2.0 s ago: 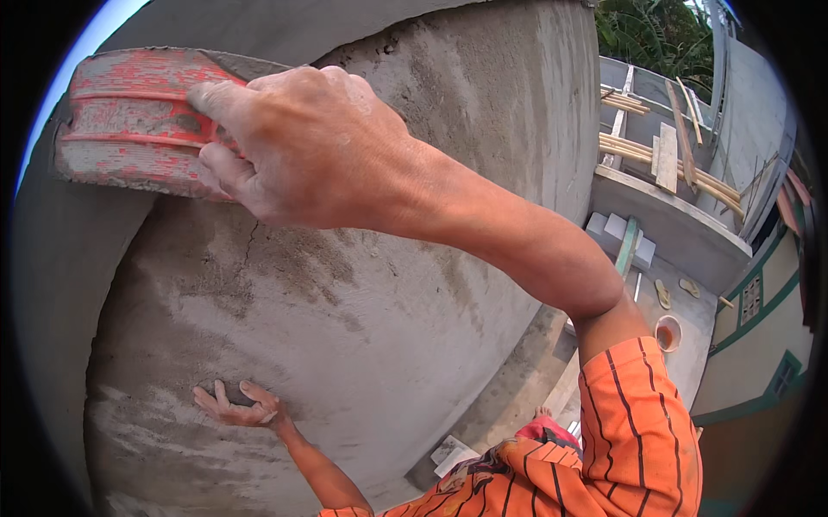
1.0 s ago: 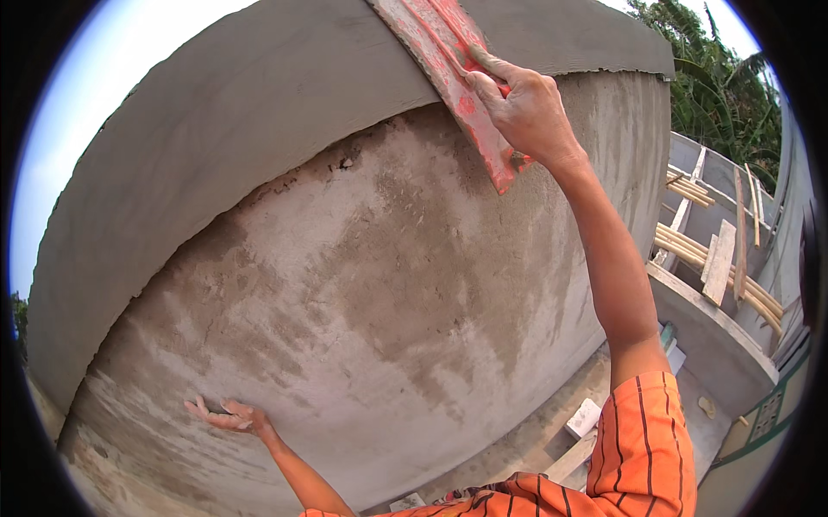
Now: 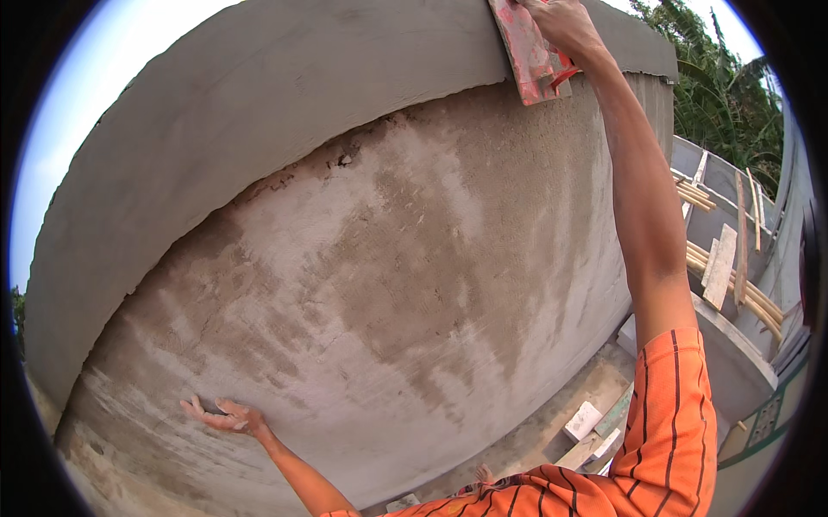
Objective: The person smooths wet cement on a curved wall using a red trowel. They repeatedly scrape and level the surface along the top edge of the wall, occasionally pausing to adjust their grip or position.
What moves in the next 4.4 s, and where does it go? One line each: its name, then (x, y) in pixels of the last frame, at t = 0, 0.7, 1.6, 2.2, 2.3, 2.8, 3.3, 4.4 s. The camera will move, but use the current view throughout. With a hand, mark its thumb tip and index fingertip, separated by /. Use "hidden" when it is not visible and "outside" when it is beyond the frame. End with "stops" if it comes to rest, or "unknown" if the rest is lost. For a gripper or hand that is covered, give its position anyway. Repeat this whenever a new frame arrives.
red plastering trowel: (530, 36) (558, 33) (529, 59) (199, 165) (266, 142) (443, 100) (578, 106) (597, 87)
left hand: (215, 402)/(189, 399) (215, 396)/(191, 391) (219, 398)/(195, 396) (235, 385)/(206, 385) (239, 383)/(209, 381) (244, 384)/(215, 382) (293, 340)/(255, 342) (303, 335)/(267, 336)
right hand: (517, 10)/(517, 10) (543, 14)/(543, 16) (513, 23)/(515, 15) (214, 200)/(221, 159) (305, 153)/(312, 114) (477, 90)/(481, 69) (573, 88)/(573, 75) (602, 72)/(602, 64)

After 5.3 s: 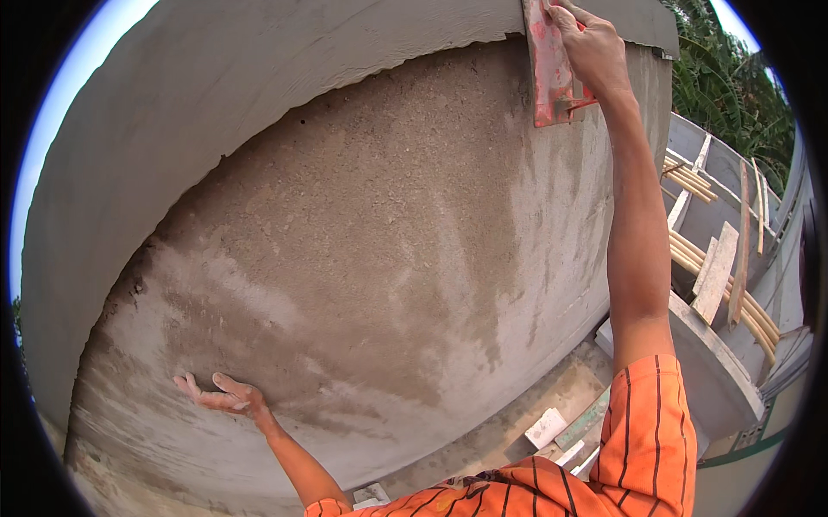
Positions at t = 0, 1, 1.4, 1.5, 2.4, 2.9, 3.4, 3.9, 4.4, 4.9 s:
red plastering trowel: (552, 52) (358, 92) (422, 58) (417, 22) (398, 37) (570, 14) (488, 16) (524, 55) (710, 245) (281, 100)
left hand: (215, 370)/(190, 368) (222, 348)/(190, 354) (225, 346)/(194, 351) (226, 345)/(196, 349) (223, 352)/(185, 365) (225, 351)/(196, 353) (223, 355)/(194, 355) (219, 356)/(191, 357) (216, 349)/(183, 354) (228, 351)/(197, 351)
right hand: (565, 18)/(566, 14) (363, 98)/(367, 64) (426, 40)/(428, 16) outside (424, 29)/(430, 4) outside outside (555, 18)/(550, 13) (710, 143)/(701, 132) (314, 147)/(340, 116)

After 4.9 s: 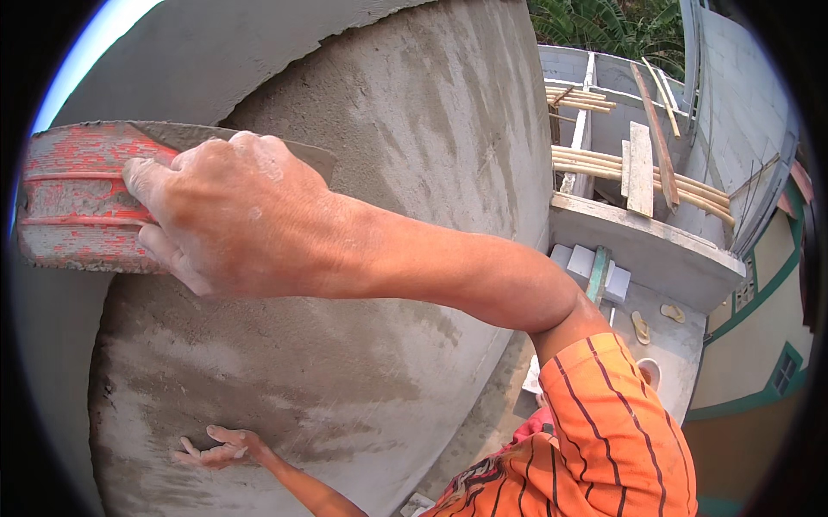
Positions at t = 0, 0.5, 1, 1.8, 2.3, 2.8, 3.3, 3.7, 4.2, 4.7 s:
red plastering trowel: (149, 196) (378, 16) outside (439, 9) outside outside outside outside outside outside
left hand: (204, 427)/(180, 438) (217, 407)/(195, 423) (220, 406)/(196, 422) (247, 352)/(217, 375) (247, 353)/(217, 376) (245, 345)/(215, 368) (242, 356)/(214, 379) stops
right hand: (184, 224)/(196, 190) outside outside outside outside outside outside outside outside outside

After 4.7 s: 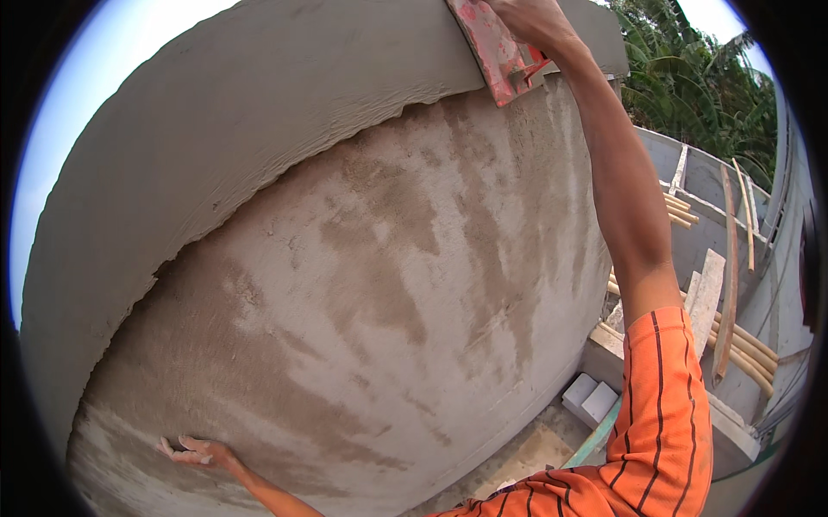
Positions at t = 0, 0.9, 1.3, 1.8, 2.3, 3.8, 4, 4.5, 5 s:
red plastering trowel: (497, 36) (323, 99) (351, 126) (436, 83) (272, 147) (619, 501) (646, 473) (636, 467) (644, 410)
left hand: (178, 441)/(159, 441) (185, 420)/(155, 426) (177, 441)/(158, 443) (186, 435)/(165, 437) (196, 433)/(166, 448) (210, 421)/(185, 426) (298, 388)/(261, 388) (313, 359)/(285, 357) (310, 368)/(287, 360)
right hand: (468, 18)/(469, 6) (317, 69)/(331, 69) (362, 101)/(368, 76) (395, 29)/(407, 17) (224, 121)/(253, 109) (632, 500)/(624, 495) (649, 487)/(642, 480) (652, 463)/(644, 465) (656, 405)/(646, 409)

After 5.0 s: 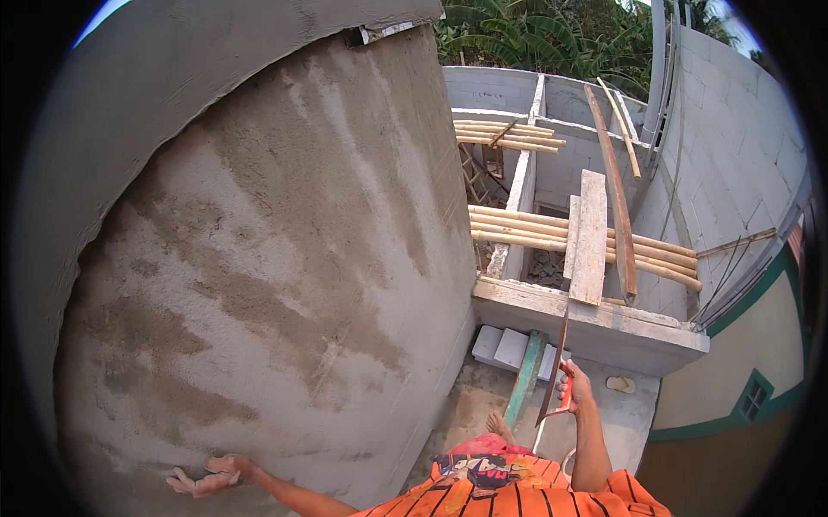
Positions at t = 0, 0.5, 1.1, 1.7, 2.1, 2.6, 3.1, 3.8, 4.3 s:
red plastering trowel: (558, 367) (532, 309) (458, 56) (412, 16) (430, 21) (414, 6) outside (416, 14) (434, 28)
left hand: (197, 462)/(175, 467) (198, 467)/(175, 472) (198, 444)/(180, 462) (207, 435)/(188, 455) unknown
right hand: (570, 359)/(561, 366) (537, 301)/(531, 305) (470, 52)/(464, 46) outside outside outside outside outside (436, 17)/(434, 9)

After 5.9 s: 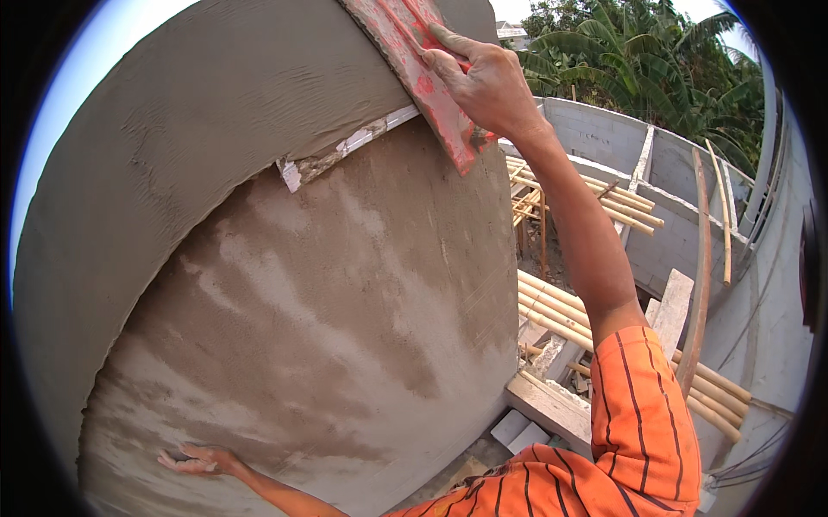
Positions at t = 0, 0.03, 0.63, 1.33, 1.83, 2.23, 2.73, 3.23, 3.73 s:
red plastering trowel: (424, 67) (438, 78) (447, 59) (490, 37) (462, 5) (426, 50) (234, 153) (173, 257) (257, 175)
left hand: (178, 445)/(159, 449) (178, 444)/(159, 447) (182, 437)/(162, 439) (182, 443)/(163, 445) (183, 440)/(163, 443) (184, 438)/(163, 440) (186, 440)/(166, 442) (198, 451)/(170, 455) (192, 468)/(166, 470)
right hand: (430, 53)/(436, 27) (453, 61)/(458, 37) (426, 26)/(435, 11) (475, 4)/outside outside (417, 18)/(423, 4) (245, 130)/(266, 90) (178, 256)/(187, 206) (212, 146)/(236, 114)

